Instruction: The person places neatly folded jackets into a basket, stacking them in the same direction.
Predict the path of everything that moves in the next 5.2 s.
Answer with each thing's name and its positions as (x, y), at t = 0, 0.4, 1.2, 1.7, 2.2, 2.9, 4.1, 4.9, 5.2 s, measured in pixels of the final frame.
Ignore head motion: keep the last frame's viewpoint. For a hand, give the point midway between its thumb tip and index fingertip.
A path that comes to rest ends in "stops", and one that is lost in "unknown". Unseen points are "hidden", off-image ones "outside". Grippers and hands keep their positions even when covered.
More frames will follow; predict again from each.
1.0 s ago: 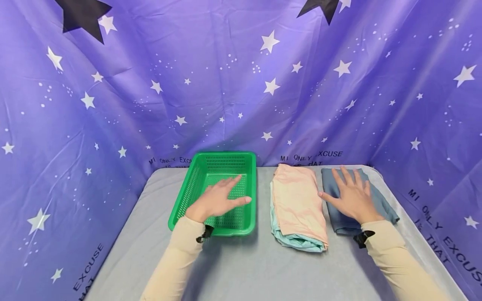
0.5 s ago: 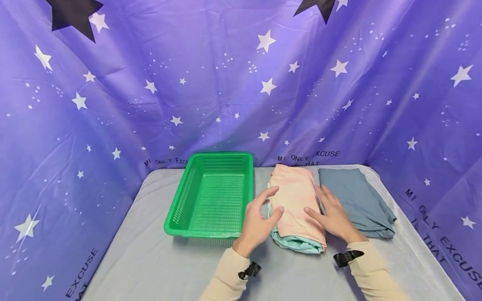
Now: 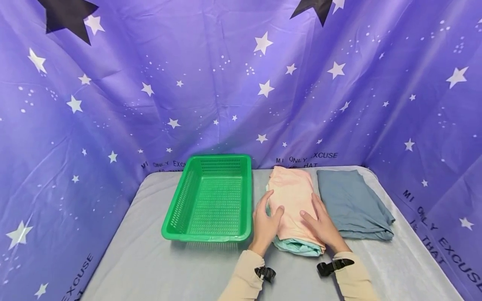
folded pink and mint jacket bundle: (295, 210) (295, 209) (295, 210) (295, 211) (295, 213) (297, 213) (290, 204) (263, 188) (251, 184)
left hand: (281, 199) (278, 203) (278, 207) (279, 209) (283, 211) (285, 207) (278, 194) (247, 174) (234, 170)
right hand: (312, 202) (319, 201) (317, 207) (315, 210) (315, 210) (314, 204) (309, 196) (285, 175) (272, 169)

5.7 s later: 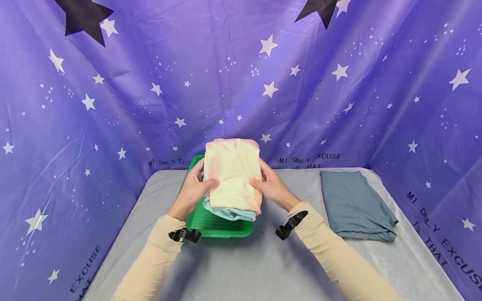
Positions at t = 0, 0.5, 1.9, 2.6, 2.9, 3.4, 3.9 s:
folded pink and mint jacket bundle: (233, 178) (225, 184) (222, 191) (223, 198) stops
left hand: (218, 166) (212, 174) (210, 181) (212, 185) (217, 192) (218, 196) (215, 199)
right hand: (253, 166) (244, 172) (243, 176) (245, 182) (238, 190) (238, 216) (244, 222)

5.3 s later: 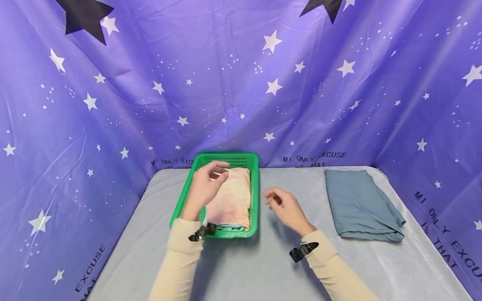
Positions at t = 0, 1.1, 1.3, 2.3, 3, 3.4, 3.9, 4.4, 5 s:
folded blue-gray jacket: (362, 205) (362, 205) (362, 205) (362, 205) (357, 205) (354, 205) (351, 206) stops
left hand: (232, 170) (299, 205) (307, 209) (339, 214) (340, 206) (340, 207) (340, 210) (340, 212) (337, 207)
right hand: (270, 200) (360, 205) (373, 205) (401, 208) unknown

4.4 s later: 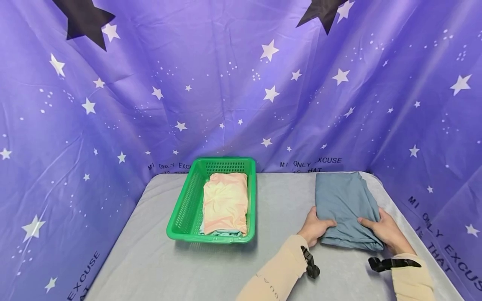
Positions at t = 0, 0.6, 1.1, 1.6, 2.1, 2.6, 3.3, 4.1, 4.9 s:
folded blue-gray jacket: (347, 210) (345, 207) (336, 200) (322, 193) (313, 188) (299, 187) (279, 186) (249, 186) (234, 187)
left hand: (336, 216) (333, 211) (323, 202) (311, 196) (300, 191) (285, 189) (262, 186) (234, 186) (219, 187)
right hand: (369, 212) (365, 208) (356, 201) (344, 192) (334, 187) (320, 185) (301, 186) (272, 189) (256, 191)

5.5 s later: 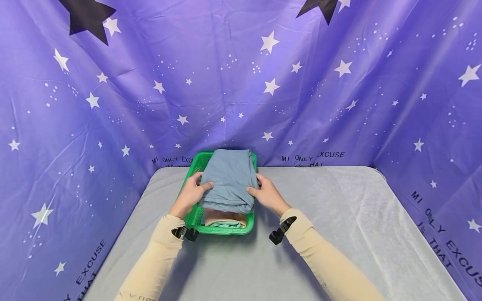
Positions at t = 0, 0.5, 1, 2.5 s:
folded blue-gray jacket: (229, 181) (225, 184) (224, 190) (223, 191)
left hand: (214, 179) (211, 182) (212, 184) (212, 189)
right hand: (251, 182) (249, 183) (247, 188) (247, 203)

